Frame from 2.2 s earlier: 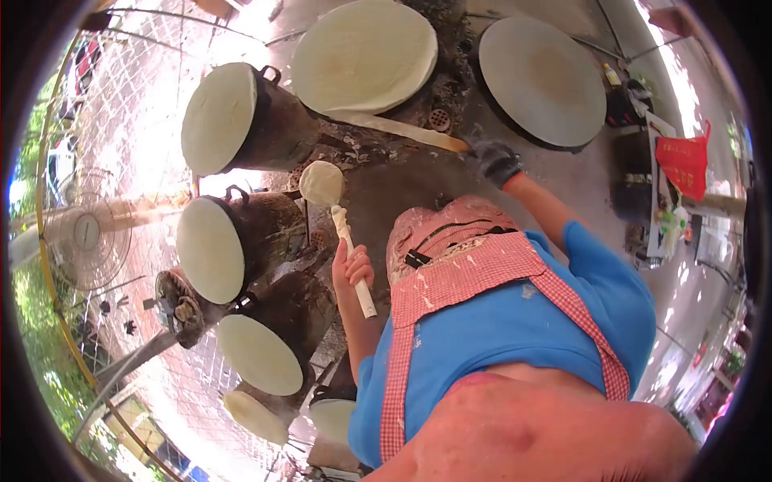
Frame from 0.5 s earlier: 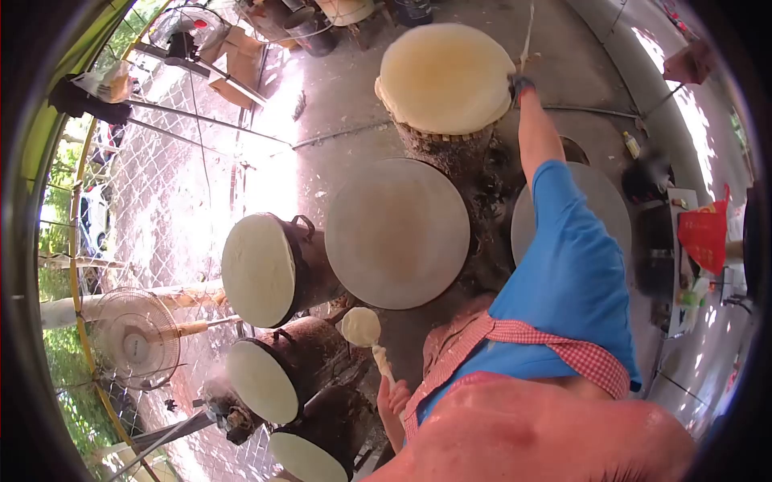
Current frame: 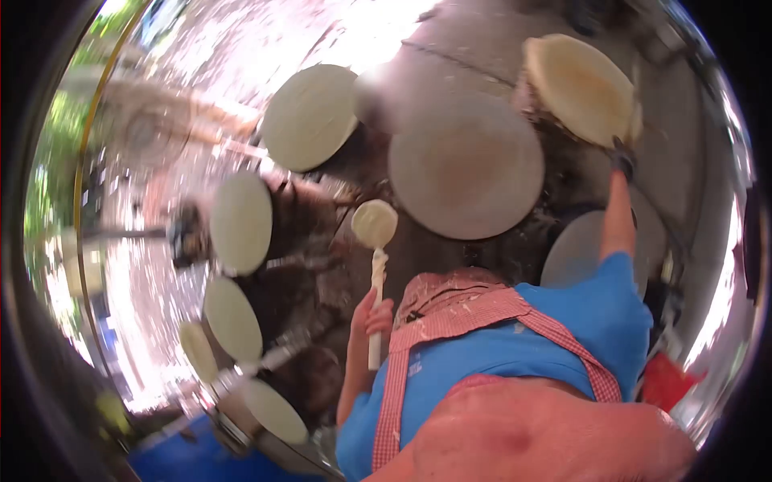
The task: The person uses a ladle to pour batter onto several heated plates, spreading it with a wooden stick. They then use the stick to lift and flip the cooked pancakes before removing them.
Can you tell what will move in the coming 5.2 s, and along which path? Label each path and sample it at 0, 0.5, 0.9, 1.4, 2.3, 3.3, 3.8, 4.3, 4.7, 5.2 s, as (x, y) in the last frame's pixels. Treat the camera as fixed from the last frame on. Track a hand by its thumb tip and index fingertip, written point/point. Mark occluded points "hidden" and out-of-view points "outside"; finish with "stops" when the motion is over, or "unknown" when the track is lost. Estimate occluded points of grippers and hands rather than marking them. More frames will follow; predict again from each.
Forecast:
ladle with pale handle: (379, 265) (324, 389) (361, 466) (399, 458) outside outside (356, 399) (459, 177) (435, 130) (363, 210)
long flat wooden stick: (635, 102) (337, 241) (322, 411) (369, 460) outside (368, 457) (426, 363) (510, 240) (501, 186) (504, 184)
left hand: (371, 290)/(373, 303) (333, 394)/(342, 406) (370, 468)/(373, 468) (398, 456)/(399, 454) outside outside (353, 402)/(354, 410) (459, 202)/(450, 175) (428, 159)/(429, 125) (358, 239)/(357, 212)
right hand: (614, 137)/(620, 147) (384, 244)/(385, 242) (330, 392)/(331, 384) (361, 452)/(356, 447) outside (400, 455)/(398, 444) (487, 380)/(490, 370) (525, 299)/(534, 282) (512, 236)/(517, 227) (487, 207)/(494, 202)

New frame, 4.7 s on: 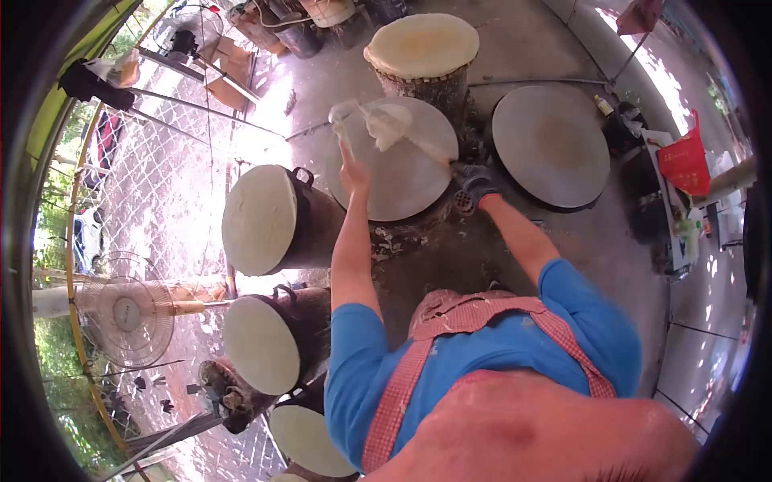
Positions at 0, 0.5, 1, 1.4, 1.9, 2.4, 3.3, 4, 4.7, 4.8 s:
ladle with pale handle: (344, 141) (343, 241) (343, 244) (344, 249) (367, 290) (379, 312) (380, 348) (332, 370) (356, 348) (360, 339)
long flat wooden stick: (420, 143) (421, 140) (390, 156) (394, 147) (389, 123) (372, 163) (421, 173) (449, 212) (425, 196) (450, 165)
left hand: (356, 164)/(338, 141) (357, 266)/(340, 246) (359, 275)/(341, 256) (368, 272)/(343, 256) (393, 304)/(375, 297) (405, 320)/(391, 318) (403, 355)/(391, 351) (355, 401)/(346, 376) (371, 373)/(376, 385) (375, 361)/(379, 377)
right hand: (459, 166)/(458, 160) (424, 164)/(427, 160) (426, 167)/(428, 166) (432, 158)/(429, 154) (429, 133)/(428, 134) (429, 144)/(420, 143) (471, 134)/(469, 138) (470, 247)/(466, 247) (458, 227)/(455, 220) (471, 194)/(468, 189)

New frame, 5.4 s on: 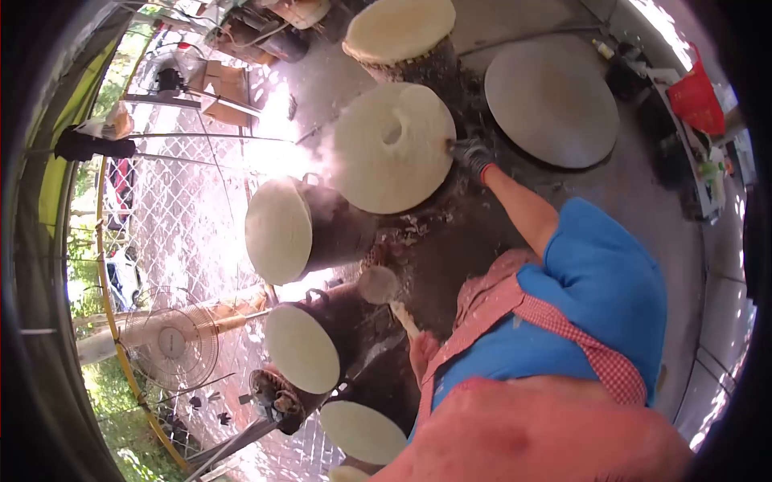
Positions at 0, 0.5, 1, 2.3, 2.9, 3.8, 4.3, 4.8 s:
ladle with pale handle: (399, 312) (382, 318) (362, 264) (511, 417) (602, 410) hidden (626, 472) outside
long flat wooden stick: (425, 135) (430, 154) (441, 126) (447, 366) (581, 433) outside (588, 445) (577, 425)
left hand: (421, 330)/(421, 327) (392, 331)/(392, 344) (371, 272)/(370, 285) (519, 410)/(519, 408) (599, 408)/(599, 407) outside (631, 470)/(630, 469) outside
right hand: (442, 140)/(445, 128) (472, 171)/(469, 167) (480, 147)/(473, 133) (477, 315)/(475, 311) (567, 432)/(559, 430) outside (588, 421)/(578, 421) (612, 381)/(606, 372)

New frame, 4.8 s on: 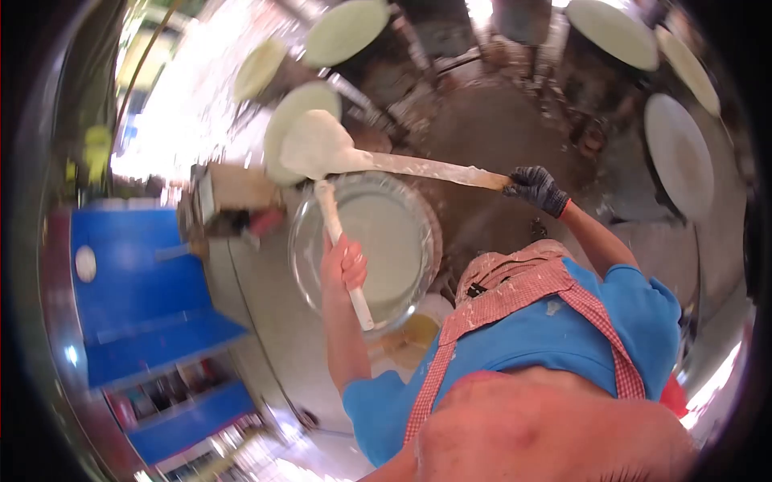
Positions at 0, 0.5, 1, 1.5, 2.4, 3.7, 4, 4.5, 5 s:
ladle with pale handle: (328, 205) (632, 131) (692, 138) (694, 93) (641, 100) (582, 112) (573, 117) (560, 128) (541, 109)
long flat wooden stick: (434, 170) (643, 200) (702, 203) (702, 177) (702, 175) (680, 141) (693, 135) (675, 135) (661, 207)
left hand: (343, 236)/(341, 225) (623, 132)/(614, 133) (684, 147)/(692, 135) (681, 107)/(688, 91) (622, 107)/(635, 94) (580, 126)/(574, 125) (572, 130)/(566, 131) (560, 138)/(552, 138) (537, 117)/(528, 114)
right hand: (504, 195)/(511, 186) (646, 273)/(648, 279) (686, 237)/(691, 236) (693, 194)/(692, 197) (694, 194)/(690, 198) (694, 198)/(692, 191) (702, 187)/(701, 178) (700, 188)/(698, 185) (641, 244)/(648, 239)

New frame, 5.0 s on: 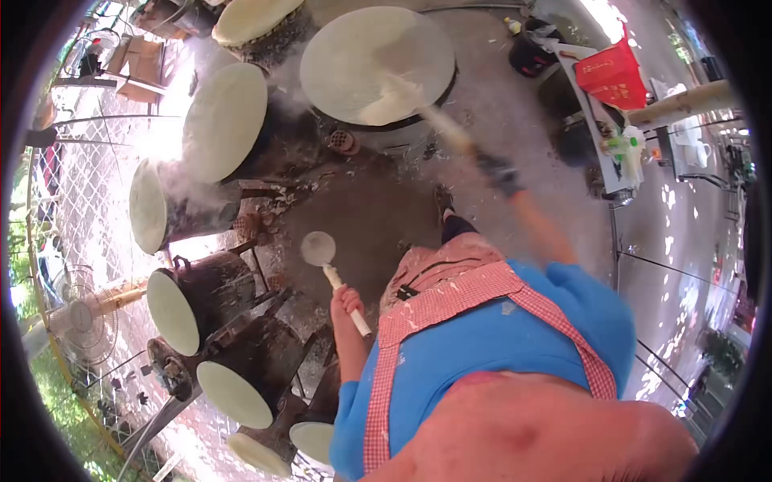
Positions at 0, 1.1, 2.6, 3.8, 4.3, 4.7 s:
ladle with pale handle: (333, 278) (352, 258) (337, 240) (293, 210) (277, 295) (170, 287)
long flat wooden stick: (439, 119) (448, 70) (424, 55) (320, 149) (217, 190) (185, 209)
left hand: (343, 286)/(341, 297) (364, 279)/(369, 267) (339, 252)/(345, 240) (300, 218)/(301, 217) (280, 294)/(277, 293) (172, 284)/(176, 289)
right hand: (481, 161)/(475, 149) (467, 105)/(467, 100) (454, 76)/(453, 70) (392, 173)/(388, 154) (262, 176)/(262, 175) (212, 207)/(210, 202)

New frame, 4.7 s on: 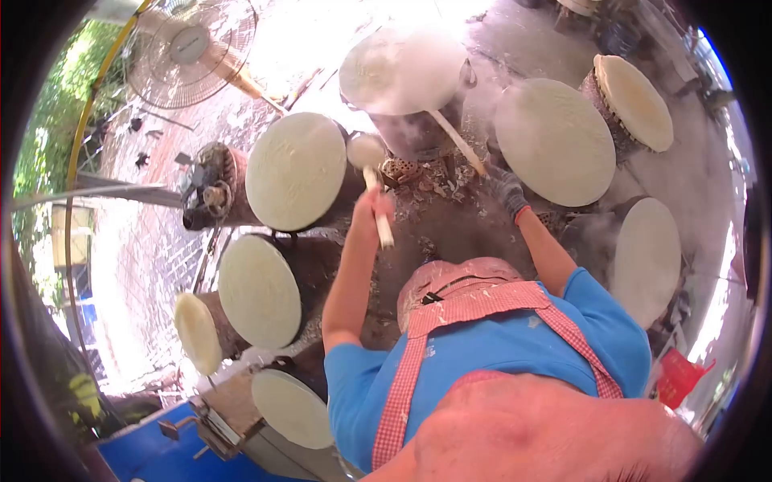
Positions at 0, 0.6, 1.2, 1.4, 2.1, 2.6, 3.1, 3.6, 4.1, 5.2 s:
ladle with pale handle: (372, 183) (352, 100) (348, 102) (330, 127) (362, 299) (387, 412) (401, 441) (405, 438) (404, 451) hidden
long flat wooden stick: (454, 136) (404, 82) (385, 95) (370, 96) (336, 199) (316, 344) (335, 410) (338, 450) (320, 462) hidden
large thin round pancake: (293, 408) (293, 408) (293, 408) (293, 408) (293, 408) (293, 408) (293, 408) (293, 417) (295, 411) (183, 349)
left hand: (379, 184)/(377, 194) (363, 98)/(360, 104) (352, 101)/(350, 110) (334, 134)/(331, 146) (371, 306)/(378, 312) (400, 414)/(401, 416) (411, 441)/(404, 440) (416, 438)/(422, 440) (414, 451)/(425, 455) unknown
right hand: (483, 177)/(482, 169) (447, 116)/(446, 106) (426, 123)/(426, 121) (427, 132)/(423, 133) (391, 185)/(383, 179) (345, 324)/(337, 315) (343, 382)/(335, 373) (340, 418)/(321, 421) (303, 428)/(299, 427) (161, 330)/(164, 327)

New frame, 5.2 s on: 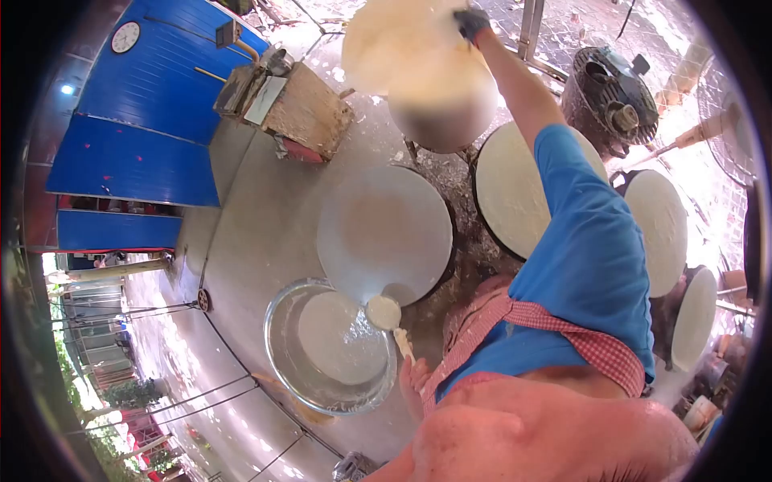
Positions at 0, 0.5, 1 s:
ladle with pale handle: hidden (402, 336) (353, 386)
long flat wooden stick: hidden (483, 49) (318, 244)
large thin round pancake: (413, 46) (428, 67) (428, 67)
right hand: (450, 16)/(456, 21) (487, 79)/(490, 76) (372, 225)/(369, 214)

